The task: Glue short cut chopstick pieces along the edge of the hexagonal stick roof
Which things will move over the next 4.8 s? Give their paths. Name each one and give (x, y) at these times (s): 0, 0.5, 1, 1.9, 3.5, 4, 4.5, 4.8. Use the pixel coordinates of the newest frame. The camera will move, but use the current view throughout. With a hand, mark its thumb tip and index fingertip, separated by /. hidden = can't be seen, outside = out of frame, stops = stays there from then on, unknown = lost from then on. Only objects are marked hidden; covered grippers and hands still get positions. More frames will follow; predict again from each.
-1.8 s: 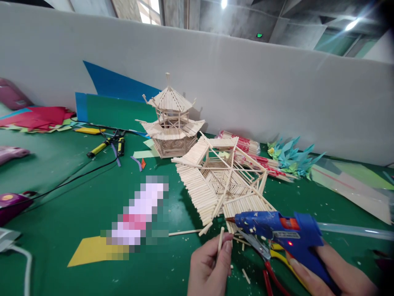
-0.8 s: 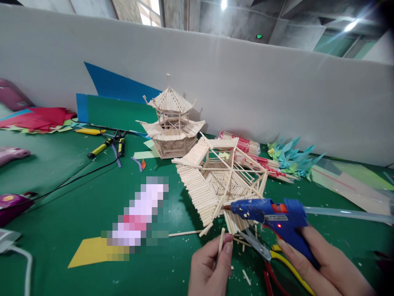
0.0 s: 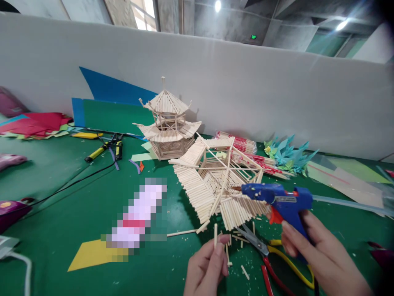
blue hot glue gun: (284, 202) (294, 220) (300, 232) (304, 234) stops
long wooden chopstick: (215, 241) (216, 260) (216, 282) (211, 266) (226, 254) (228, 258) (216, 270) (201, 246)

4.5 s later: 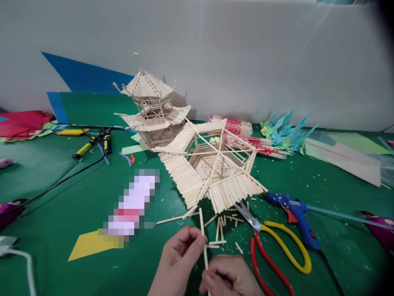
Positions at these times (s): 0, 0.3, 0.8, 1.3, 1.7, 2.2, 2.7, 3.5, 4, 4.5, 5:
long wooden chopstick: (205, 251) (193, 230) hidden hidden hidden hidden hidden hidden hidden hidden hidden
short cut chopstick piece: (211, 220) (211, 220) (210, 224) (209, 228) (209, 215) (210, 207) (210, 204) stops
left hand: (206, 236)/(202, 240) (192, 232)/(192, 245) (205, 223)/(212, 229) (211, 228)/(207, 237) (211, 212)/(206, 222) (210, 204)/(206, 212) (213, 202)/(206, 219) (212, 201)/(209, 211) (210, 200)/(209, 195) (211, 199)/(209, 191) (213, 201)/(210, 194)
right hand: (200, 273)/outside (220, 260)/(220, 279) (224, 262)/(225, 281) unknown

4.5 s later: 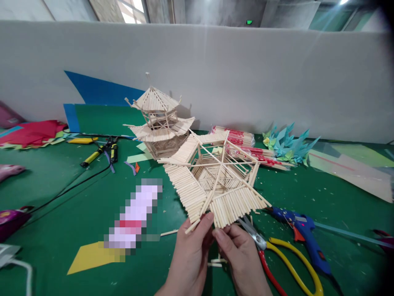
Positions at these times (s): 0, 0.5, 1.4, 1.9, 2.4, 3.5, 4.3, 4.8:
short cut chopstick piece: (214, 215) (213, 215) (213, 215) (213, 215) (214, 215) (199, 220) stops
left hand: (215, 213)/(213, 204) (217, 216)/(214, 208) (216, 214)/(213, 206) (216, 217)/(212, 229) (217, 215)/(211, 213) (191, 235)/(187, 231) (191, 204)/(196, 193) (182, 208)/(182, 196)
right hand: (216, 231)/(213, 239) (217, 232)/(213, 238) (217, 232)/(213, 237) (224, 230)/(217, 236) (220, 224)/(216, 235) (282, 210)/(274, 201) (254, 167)/(250, 163) (273, 176)/(264, 172)

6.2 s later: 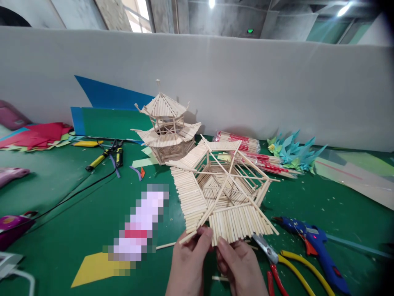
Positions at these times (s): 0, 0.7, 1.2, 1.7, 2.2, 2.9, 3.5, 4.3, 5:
long wooden chopstick: (197, 277) (197, 277) (197, 277) (192, 269) (195, 274) (202, 286) (202, 284) (211, 285) (214, 287)
left hand: (213, 230)/(211, 230) (214, 230)/(212, 235) (193, 275)/(192, 279) (186, 275)/(187, 283) unknown
right hand: (220, 239)/(216, 250) (224, 244)/(218, 256) (269, 276)/(266, 266) outside/(250, 285) outside/(206, 293) (213, 262)/(200, 249) (217, 253)/(208, 249) (226, 249)/(220, 268) (226, 248)/(216, 258)

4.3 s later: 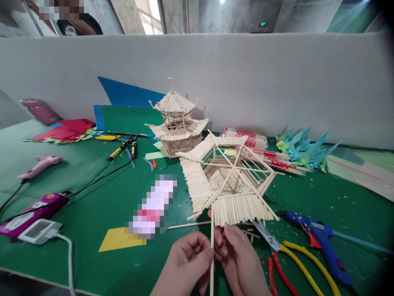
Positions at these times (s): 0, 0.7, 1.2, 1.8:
left hand: (218, 244)/(211, 258) (218, 228)/(217, 243) (220, 225)/(217, 239) (220, 224)/(218, 237)
right hand: (227, 226)/(222, 242) (227, 224)/(218, 233) (225, 226)/(213, 230) (226, 225)/(214, 230)

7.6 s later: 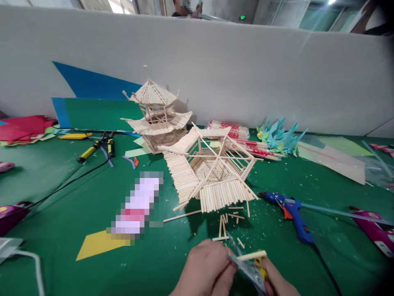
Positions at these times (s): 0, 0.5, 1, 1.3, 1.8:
long wooden chopstick: (239, 258) (237, 254) (236, 250) stops

